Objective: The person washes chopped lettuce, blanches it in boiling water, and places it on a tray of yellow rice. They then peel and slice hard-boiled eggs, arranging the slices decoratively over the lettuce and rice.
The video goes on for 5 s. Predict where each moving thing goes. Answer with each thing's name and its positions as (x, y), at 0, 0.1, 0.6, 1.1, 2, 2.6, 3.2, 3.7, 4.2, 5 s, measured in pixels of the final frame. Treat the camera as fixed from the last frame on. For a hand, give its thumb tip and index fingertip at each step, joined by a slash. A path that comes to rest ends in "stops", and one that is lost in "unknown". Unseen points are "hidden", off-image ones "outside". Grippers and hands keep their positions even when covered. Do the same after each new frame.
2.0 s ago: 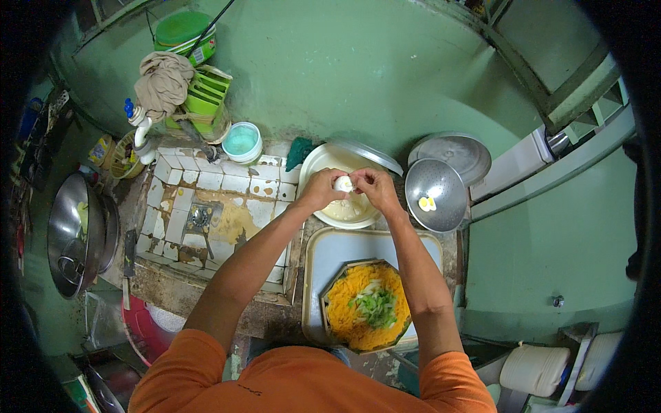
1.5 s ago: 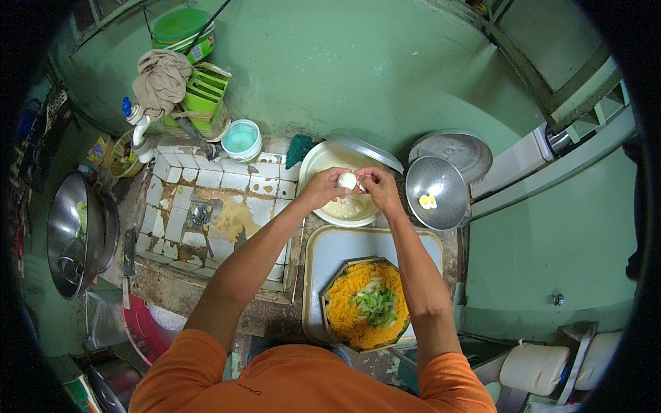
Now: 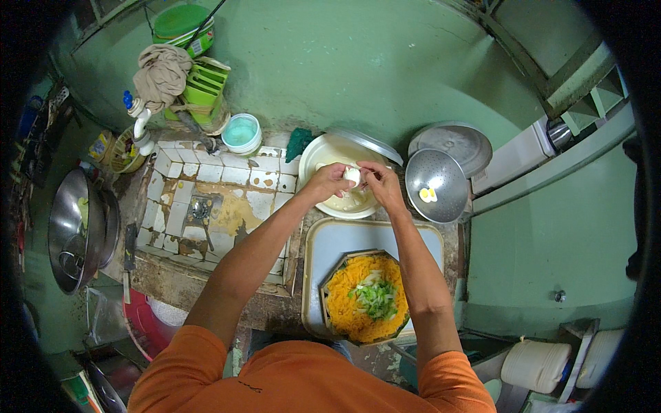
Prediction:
left hand: (354, 183)/(353, 171) (356, 183)/(355, 172) (354, 179)/(353, 174) (353, 180)/(352, 168) (350, 179)/(349, 170) (354, 178)/(355, 170) (354, 178)/(354, 171) (355, 180)/(355, 172) (354, 173)/(352, 171) (348, 170)/(345, 168)

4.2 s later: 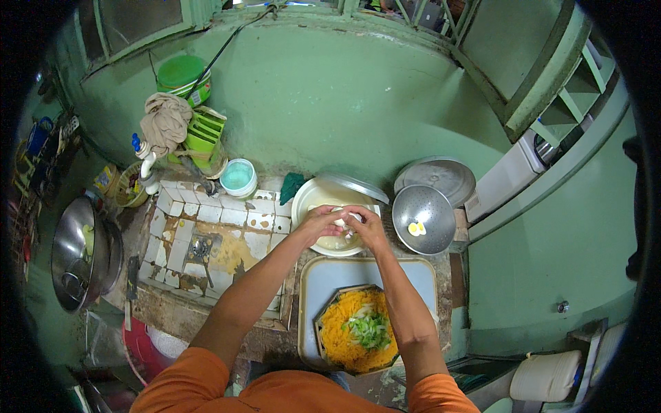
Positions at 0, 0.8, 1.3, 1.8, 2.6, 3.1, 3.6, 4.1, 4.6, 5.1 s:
hard-boiled egg: (339, 215) (338, 215) (330, 204) (279, 218) (197, 240) (192, 230) (189, 220) (199, 219) (189, 262) (155, 245)
left hand: (343, 213)/(342, 211) (337, 210)/(335, 209) (328, 198)/(329, 198) (328, 229)/(330, 220) (197, 226)/(202, 229) (203, 211)/(209, 211) (158, 200)/(167, 193) (197, 209)/(205, 212) (187, 250)/(195, 247) (160, 243)/(165, 240)
right hand: (347, 217)/(345, 210) (346, 220)/(344, 209) (352, 212)/(354, 202) (336, 233)/(339, 226) (191, 187)/(194, 173) (155, 125)/(147, 128) (192, 206)/(185, 210) (165, 195)/(172, 190) (136, 157)/(152, 136) (152, 130)/(166, 126)

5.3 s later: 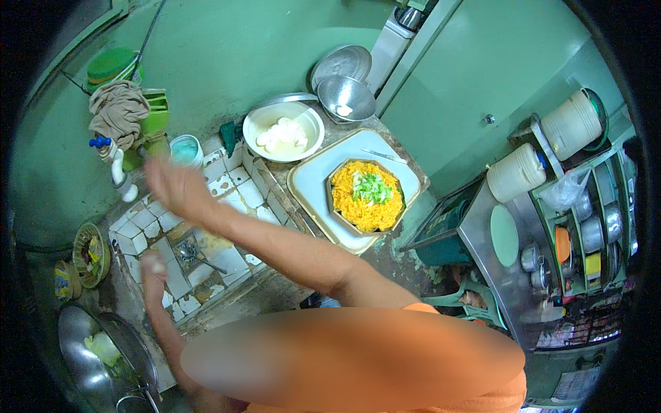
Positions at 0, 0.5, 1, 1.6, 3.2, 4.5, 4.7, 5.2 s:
hard-boiled egg: (157, 266) (186, 302) (256, 275) (275, 278) (287, 285) (307, 273) (310, 267) (304, 276)
small steel knife: (384, 156) (378, 153) (382, 149) hidden (445, 149) (389, 183) (398, 183) (408, 193)
left hand: (152, 256)/(153, 253) (176, 298)/(179, 291) (249, 272)/(246, 266) (269, 272)/(267, 266) (282, 282)/(274, 274) (300, 267)/(298, 262) (303, 260)/(300, 254) (297, 269)/(295, 263)
right hand: (151, 178)/(161, 176) (372, 151)/(373, 149) (392, 154)/(390, 151) (396, 210)/(391, 205) (437, 154)/(437, 153) (401, 191)/(397, 186) (405, 188)/(401, 184) (411, 197)/(407, 191)

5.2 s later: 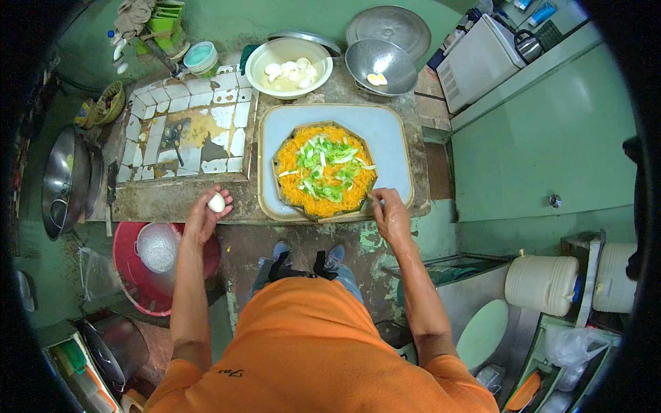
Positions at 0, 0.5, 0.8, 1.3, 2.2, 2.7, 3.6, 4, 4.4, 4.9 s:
hard-boiled egg: (216, 202) (217, 203) (216, 201) (222, 198) (230, 203) (236, 239) (246, 283) (237, 287) (234, 284) (240, 284)
small steel knife: (373, 196) (364, 186) (346, 199) (355, 187) (354, 187) (355, 153) (353, 175) (370, 168) (361, 174) (337, 189)
left hand: (211, 191)/(219, 188) (212, 191)/(220, 187) (210, 190)/(219, 187) (217, 185)/(227, 183) (235, 186)/(239, 189) (305, 143)/(297, 135) (247, 269)/(247, 273) (240, 275)/(241, 278) (237, 272)/(239, 274) (242, 272)/(244, 274)
right hand: (379, 205)/(379, 196) (378, 197)/(378, 189) (367, 213)/(366, 204) (375, 203)/(374, 193) (365, 196)/(361, 186) (370, 162)/(368, 155) (378, 184)/(372, 176) (380, 170)/(375, 163) (367, 180)/(365, 172) (357, 196)/(350, 186)

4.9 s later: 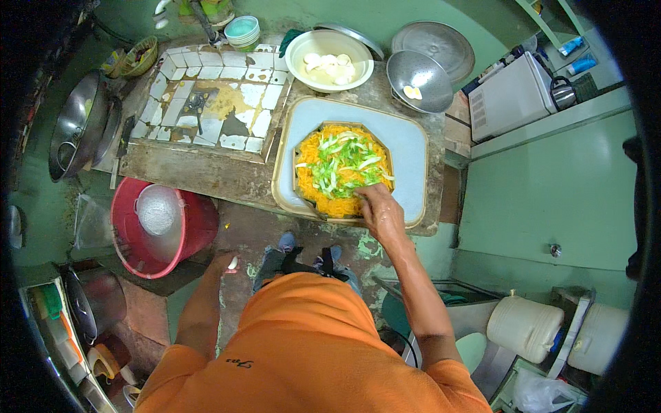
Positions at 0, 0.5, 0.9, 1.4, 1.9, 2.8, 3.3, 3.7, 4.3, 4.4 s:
hard-boiled egg: (232, 263) (235, 261) (236, 263) (240, 255) (245, 253) (272, 212) (327, 191) (333, 194) (325, 192) (326, 180)
small steel knife: (353, 192) (372, 194) (372, 210) (410, 208) (399, 176) (360, 178) (334, 216) (339, 216) (348, 200) (366, 185)
left hand: (238, 252)/(238, 255) (240, 250)/(242, 252) (240, 253)/(243, 256) (243, 246)/(245, 245) (244, 250)/(246, 244) (275, 216)/(276, 198) (331, 197)/(334, 178) (337, 198)/(340, 181) (324, 186)/(330, 178) (328, 174)/(333, 167)
right hand: (371, 204)/(366, 193) (385, 203)/(380, 196) (392, 223)/(385, 215) (416, 218)/(412, 207) (412, 187)/(408, 176) (359, 194)/(357, 199) (333, 240)/(334, 237) (336, 231)/(338, 227) (352, 220)/(341, 221) (371, 212)/(359, 209)

